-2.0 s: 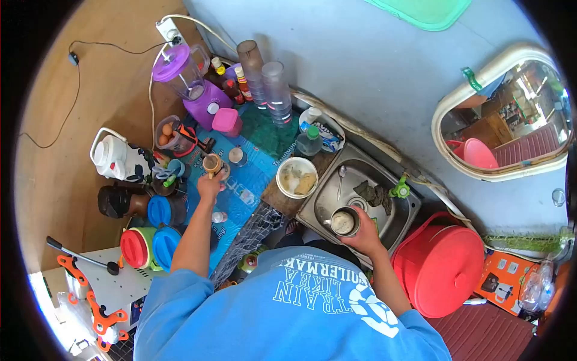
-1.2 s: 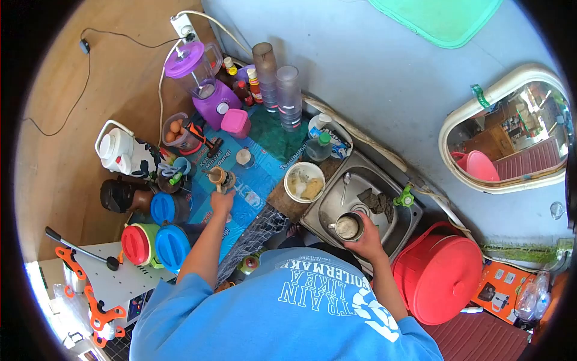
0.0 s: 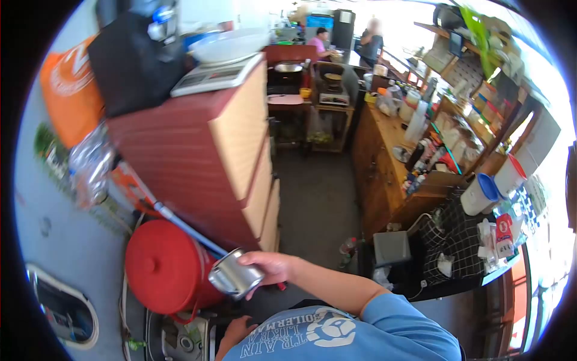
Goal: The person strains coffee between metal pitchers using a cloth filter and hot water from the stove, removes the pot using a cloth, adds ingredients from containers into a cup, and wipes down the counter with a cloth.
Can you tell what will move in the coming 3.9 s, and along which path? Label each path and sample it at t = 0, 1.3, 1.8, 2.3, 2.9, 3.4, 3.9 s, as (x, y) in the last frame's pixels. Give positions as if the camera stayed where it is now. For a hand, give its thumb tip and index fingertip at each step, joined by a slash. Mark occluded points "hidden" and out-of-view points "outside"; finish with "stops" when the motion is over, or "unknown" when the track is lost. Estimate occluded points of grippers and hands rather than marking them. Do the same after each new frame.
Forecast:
small steel mug: (235, 275) (385, 126) (399, 130) stops
tall steel pitcher with long spout: hidden (430, 89) (430, 89) (430, 88) (423, 78) (419, 72) (410, 70)
domed steel pitcher lid: hidden (434, 78) (434, 78) (434, 79) (424, 69) (419, 62) (412, 60)
left hand: (255, 328)/(248, 320) (314, 155)/(310, 157) (391, 81)/(392, 81) (438, 91)/(436, 91) (422, 77)/(420, 79) (418, 70)/(415, 72) (408, 65)/(404, 67)
right hand: (239, 256)/(222, 267) (383, 119)/(388, 123) (394, 126)/(404, 129) (385, 105)/(383, 108) (384, 108)/(382, 113) (400, 95)/(403, 97) (415, 98)/(414, 103)

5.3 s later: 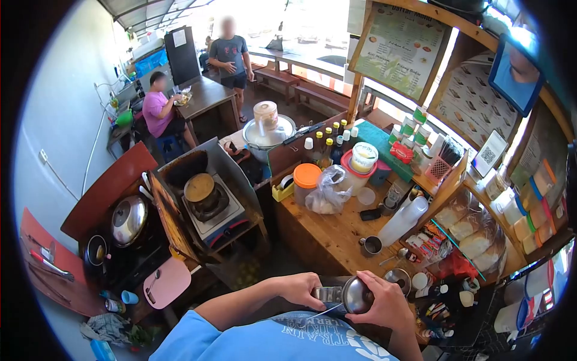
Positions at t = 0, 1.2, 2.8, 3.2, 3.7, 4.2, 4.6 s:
tall steel pitcher with long spout: (347, 298) outside hidden hidden (255, 348) (281, 248) (340, 224)
domed steel pitcher lid: (358, 295) hidden hidden outside (302, 321) (354, 257) (391, 224)
cloth filter with wire handle: (330, 309) outside outside outside (283, 313) (334, 281) (368, 254)
left hand: (323, 308)/(310, 305) outside unknown

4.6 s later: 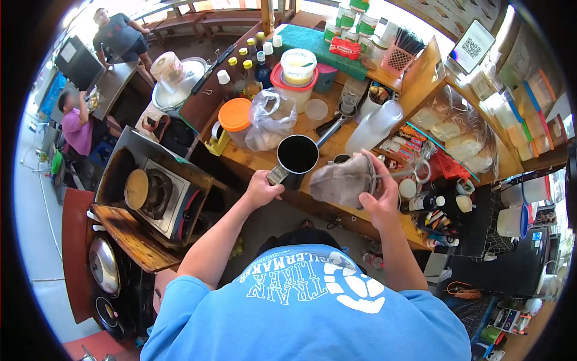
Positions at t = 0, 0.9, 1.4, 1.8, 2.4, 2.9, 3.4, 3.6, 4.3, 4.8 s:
small steel mug: (342, 160) (342, 160) (342, 160) (342, 160) (342, 160) (342, 160) (342, 160) (342, 160) (297, 182) (113, 207)
domed steel pitcher lid: (371, 176) (292, 132) (295, 136) (291, 139) (291, 140) (295, 139) (354, 183) (347, 212) (344, 182) (343, 183)
cloth filter with wire handle: (343, 182) (285, 141) (289, 143) stops
left hand: (281, 188)/(280, 188) (272, 143)/(266, 131) (265, 154)/(266, 143) (77, 123)/(77, 127) (256, 155)/(266, 141) (256, 154)/(270, 143) (299, 161)/(301, 142) (334, 177)/(332, 163) (276, 197)/(276, 197) (121, 215)/(123, 220)
right hand: (359, 194)/(365, 152) (294, 147)/(294, 113) (288, 137)/(292, 118) (282, 134)/(287, 119) (286, 131)/(288, 121) (298, 126)/(296, 119) (361, 172)/(353, 167) (349, 204)/(352, 198) (344, 185)/(347, 170) (265, 187)/(269, 166)

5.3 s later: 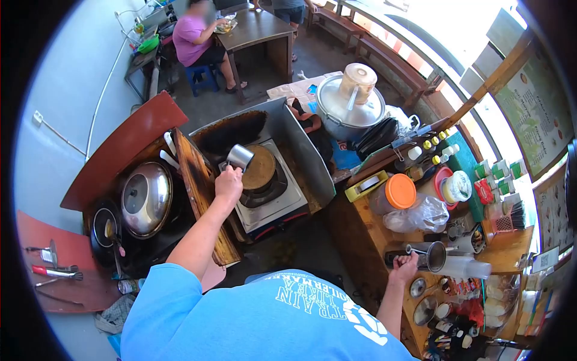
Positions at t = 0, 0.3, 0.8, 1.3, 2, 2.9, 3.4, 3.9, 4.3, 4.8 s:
small steel mug: (240, 157) (243, 158) (248, 161) (259, 164) (253, 154) (275, 161) (243, 162) (255, 162) (258, 171) (248, 157)
tall steel pitcher with long spout: (420, 257) (409, 261) (360, 248) (307, 201) (284, 182) (284, 183) (291, 187) (288, 187) (285, 185) (279, 181)
cloth filter with wire handle: (435, 256) (431, 259) (380, 247) (309, 195) (284, 175) (283, 182) (291, 181) (288, 182) (284, 179) (279, 176)
left hand: (240, 174)/(237, 175) (242, 174)/(240, 175) (247, 172)/(246, 174) (247, 168)/(245, 176) (235, 164)/(231, 173) (252, 185)/(254, 181) (243, 175)/(240, 176) (252, 170)/(251, 173) (247, 171)/(244, 174) (233, 163)/(232, 170)
right hand: (414, 252)/(409, 260) (406, 281)/(406, 289) (367, 295)/(370, 294) (304, 236)/(308, 246) (281, 213)/(284, 221) (279, 214)/(283, 221) (286, 218)/(289, 226) (284, 217)/(289, 226) (282, 214)/(288, 220) (276, 210)/(283, 216)

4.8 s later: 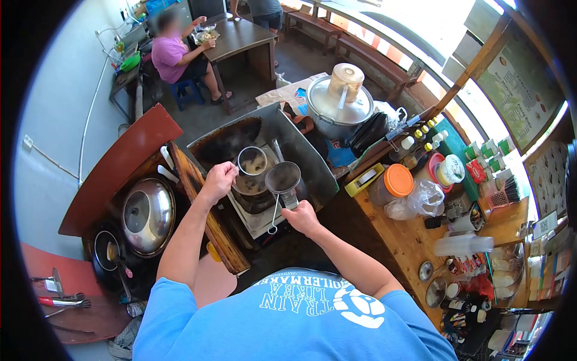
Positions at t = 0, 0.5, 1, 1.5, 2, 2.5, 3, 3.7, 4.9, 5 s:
small steel mug: (252, 162) (275, 163) (278, 162) (245, 167) (253, 175) (254, 168) (261, 159) (283, 170) (252, 165) (254, 167)
left hand: (237, 170)/(237, 176) (262, 185)/(261, 182) (263, 187)/(263, 184) (243, 180)/(242, 182) (251, 182)/(250, 184) (242, 174)/(242, 181) (245, 169)/(243, 171) (263, 197)/(264, 191) (258, 172)/(257, 175) (259, 173)/(258, 176)

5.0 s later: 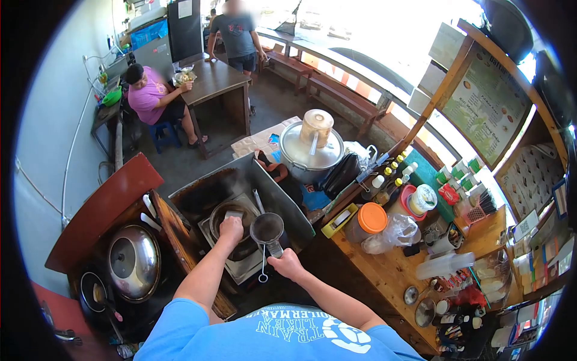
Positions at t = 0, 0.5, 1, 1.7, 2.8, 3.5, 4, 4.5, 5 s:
small steel mug: (234, 217) (240, 224) (235, 216) (264, 222) (231, 217) (237, 224) (236, 214) (246, 220) (265, 220)
left hand: (238, 223)/(238, 225) (233, 227)/(230, 230) (223, 223)/(223, 232) (251, 247)/(249, 244) (235, 224)/(235, 225) (228, 227)/(227, 232) (221, 221)/(222, 229) (243, 234)/(239, 235) (248, 244)/(248, 240)

